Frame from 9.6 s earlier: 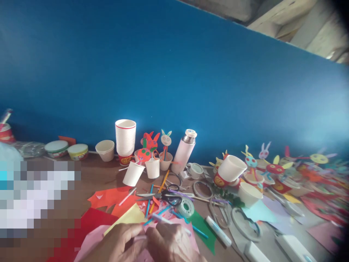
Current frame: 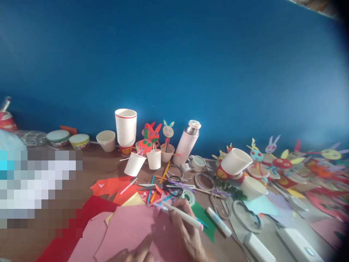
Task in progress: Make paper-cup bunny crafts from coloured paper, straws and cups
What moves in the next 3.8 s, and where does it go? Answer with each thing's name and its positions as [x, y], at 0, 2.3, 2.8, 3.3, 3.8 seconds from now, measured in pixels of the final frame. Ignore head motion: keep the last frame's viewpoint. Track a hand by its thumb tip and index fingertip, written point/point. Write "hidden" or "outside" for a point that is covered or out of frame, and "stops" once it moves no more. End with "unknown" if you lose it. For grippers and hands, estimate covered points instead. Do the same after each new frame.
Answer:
white marker with pink end: [184, 216] [168, 235] [171, 226] [181, 218] [178, 214]
right hand: [174, 212]/[171, 214] [161, 229]/[158, 226] [164, 230]/[163, 216] [174, 218]/[172, 216] [174, 214]/[172, 218]

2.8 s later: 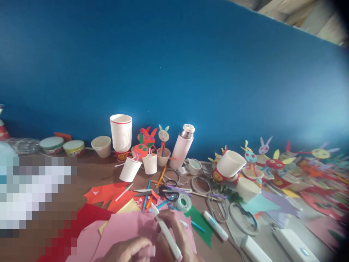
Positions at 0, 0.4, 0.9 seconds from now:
white marker with pink end: [167, 233] [176, 224] [174, 219]
right hand: [160, 237]/[159, 222] [169, 224]/[167, 222] [169, 219]/[168, 224]

